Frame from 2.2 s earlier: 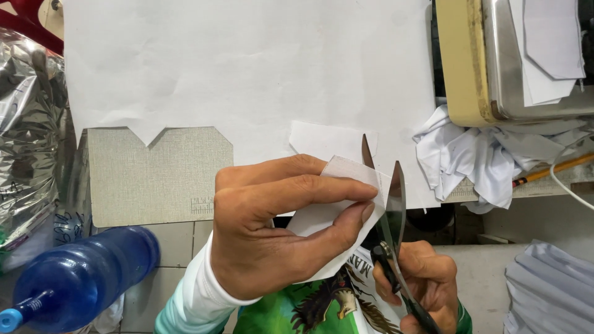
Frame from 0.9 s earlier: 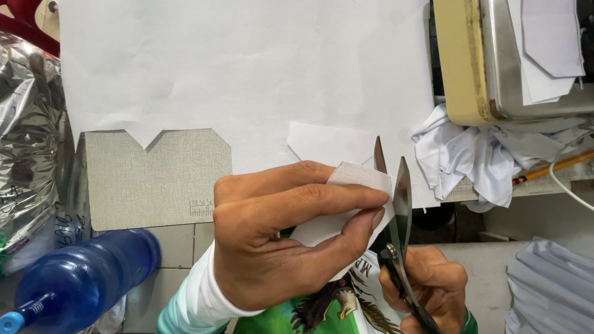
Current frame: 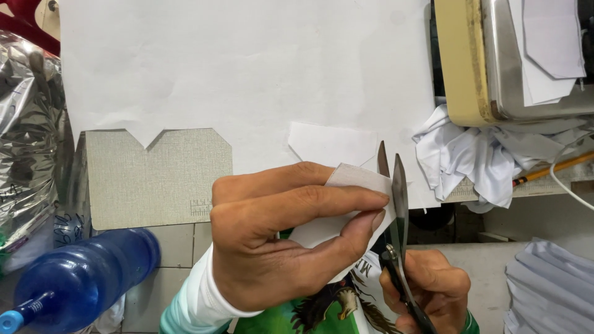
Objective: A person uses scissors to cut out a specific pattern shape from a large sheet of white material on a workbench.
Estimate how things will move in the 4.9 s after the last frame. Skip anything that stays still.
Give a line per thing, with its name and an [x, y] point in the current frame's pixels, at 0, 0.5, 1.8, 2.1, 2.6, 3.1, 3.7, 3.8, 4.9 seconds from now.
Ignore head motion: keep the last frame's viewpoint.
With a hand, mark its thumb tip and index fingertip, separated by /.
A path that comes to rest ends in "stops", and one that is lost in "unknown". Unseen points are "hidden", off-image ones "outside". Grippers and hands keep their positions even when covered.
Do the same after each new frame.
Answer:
black-handled scissors: [393, 249] [427, 157] [423, 116] stops
white cut pattern piece: [343, 215] [279, 173] [244, 183] [262, 166] [333, 182] [383, 212] [370, 180] [368, 178] [350, 162]
white cut pattern piece: [331, 145] [331, 145] [345, 151] [441, 305] hidden hidden [519, 284] [499, 274] [426, 206]
left hand: [381, 204]/[375, 195] [288, 166]/[267, 111] [233, 174]/[221, 146] [254, 170]/[238, 123] [319, 156]/[325, 145] [374, 174]/[378, 168] [340, 178]/[334, 140] [337, 172]/[333, 147] [307, 148]/[310, 139]
right hand: [398, 319]/[406, 252] [408, 212]/[433, 166] [341, 161]/[356, 139] [403, 197]/[401, 191] [464, 206]/[456, 199] [376, 168]/[367, 149] [381, 174]/[392, 155] [383, 171]/[394, 152] [368, 168]/[399, 138]

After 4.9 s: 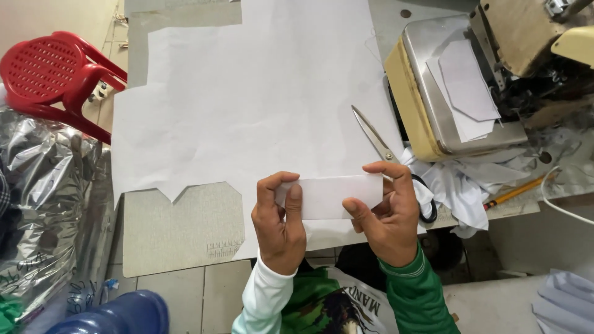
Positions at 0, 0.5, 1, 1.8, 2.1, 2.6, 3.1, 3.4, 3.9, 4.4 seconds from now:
white cut pattern piece: [329, 197] [330, 197] [333, 203] [338, 199] [341, 203] [344, 210] [348, 207] [350, 210] [353, 207] [354, 206]
white cut pattern piece: [332, 197] [332, 197] [335, 203] [340, 199] [343, 203] [346, 210] [348, 207] [351, 210] [354, 207] [355, 205]
left hand: [295, 188]/[296, 181] [295, 188]/[297, 179] [300, 190]/[303, 184] [336, 211]/[315, 179] [335, 226]/[316, 182] [317, 233]/[308, 189] [309, 236]/[306, 193] [308, 233]/[305, 199] [308, 228]/[304, 191] [302, 210]/[302, 192]
right hand: [344, 200]/[366, 175] [365, 185]/[370, 176] [346, 200]/[355, 185] [351, 193]/[356, 179] [356, 194]/[359, 183] [359, 199]/[361, 187] [362, 199]/[363, 180] [365, 201]/[369, 180] [367, 200]/[373, 178] [368, 196]/[370, 178]

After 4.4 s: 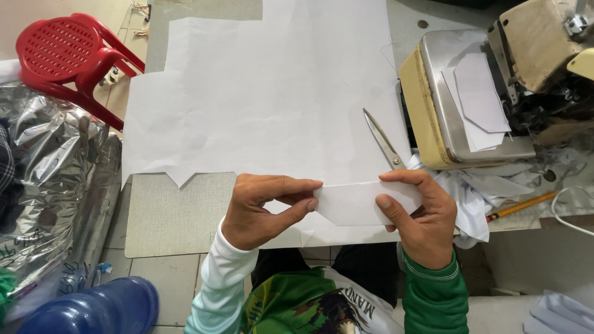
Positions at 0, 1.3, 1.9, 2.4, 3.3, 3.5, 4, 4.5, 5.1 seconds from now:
white cut pattern piece: [366, 203] [346, 217] [343, 201] [343, 208] [353, 180] [354, 183] [363, 186] [368, 185] [365, 189]
white cut pattern piece: [367, 203] [346, 217] [343, 201] [343, 208] [353, 180] [354, 183] [363, 186] [368, 185] [365, 189]
left hand: [314, 203]/[317, 185] [331, 204]/[335, 194] [328, 183]/[325, 183] [328, 188]/[322, 188] [325, 213]/[333, 220] [314, 194]/[342, 194] [322, 192]/[311, 161] [328, 195]/[316, 162] [316, 190]/[310, 172]
right hand: [379, 196]/[383, 178] [358, 193]/[364, 193] [382, 225]/[358, 169] [381, 246]/[364, 182] [350, 227]/[355, 208] [397, 200]/[405, 171] [388, 180]/[387, 186] [389, 181]/[391, 183] [389, 186]/[391, 185]

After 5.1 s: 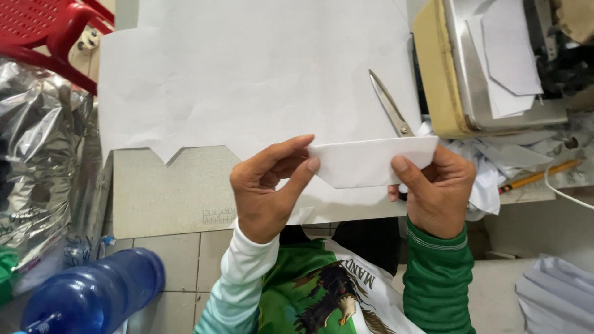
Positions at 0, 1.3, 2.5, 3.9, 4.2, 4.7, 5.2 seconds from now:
white cut pattern piece: [371, 161] [361, 156] [348, 169] [375, 189] [376, 190] [373, 189] [367, 187]
white cut pattern piece: [371, 161] [361, 156] [348, 169] [376, 185] [376, 188] [373, 189] [367, 187]
left hand: [315, 164]/[309, 143] [306, 156]/[301, 137] [299, 167]/[293, 148] [336, 197]/[335, 171] [354, 186]/[358, 172] [351, 184]/[354, 171] [342, 182]/[343, 172]
right hand: [398, 156]/[400, 156] [410, 144]/[407, 154] [398, 158]/[398, 167] [384, 193]/[378, 182] [377, 195]/[370, 187] [375, 187]/[372, 175] [369, 185]/[364, 171]

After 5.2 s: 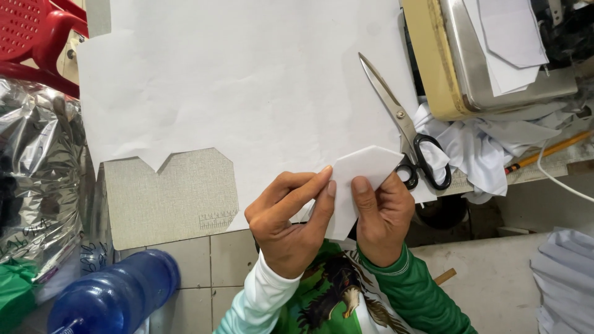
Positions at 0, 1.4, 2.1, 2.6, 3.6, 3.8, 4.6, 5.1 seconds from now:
white cut pattern piece: [357, 184] [358, 182] [325, 166] [319, 163] [344, 170] [350, 172] [411, 160] [496, 131]
white cut pattern piece: [357, 184] [358, 182] [325, 166] [319, 163] [344, 170] [350, 172] [411, 160] [496, 131]
left hand: [330, 181]/[328, 172] [337, 168]/[353, 171] [293, 142]/[312, 139] [282, 138]/[300, 133] [335, 187]/[331, 189] [327, 193]/[326, 194] [294, 237]/[301, 242] [343, 235]/[341, 226]
right hand: [360, 181]/[356, 165] [356, 179]/[343, 167] [346, 201]/[344, 207] [344, 211]/[345, 206] [366, 184]/[367, 179] [376, 188]/[376, 182] [432, 182]/[438, 180] [518, 155]/[529, 155]

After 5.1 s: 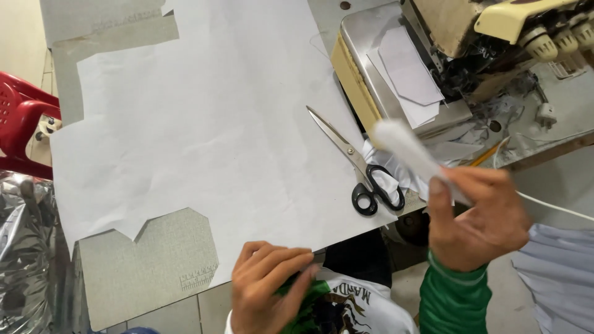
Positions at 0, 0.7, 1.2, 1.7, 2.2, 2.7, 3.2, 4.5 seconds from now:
white cut pattern piece: [414, 158] [375, 146] [361, 178] [370, 101] [379, 78] [400, 77] [420, 103] [420, 103]
white cut pattern piece: [414, 158] [375, 146] [361, 178] [370, 101] [379, 78] [400, 77] [420, 103] [420, 103]
off-white piece with clipped corners: [408, 67] [408, 67] [408, 67] [407, 61] [412, 81] [403, 64] [394, 76] [394, 76]
left hand: [314, 268]/[311, 260] [318, 247]/[312, 230] [342, 179]/[347, 182] [343, 98]/[351, 100] [358, 70]/[366, 69] [353, 78]/[380, 72] [270, 175]/[278, 165] [268, 198]/[264, 171]
right hand: [435, 173]/[444, 172] [392, 163]/[398, 160] [438, 161]/[436, 150] [423, 110]/[413, 91] [454, 76]/[439, 63] [434, 112]/[423, 95] [385, 151]/[411, 167] [347, 195]/[366, 167]

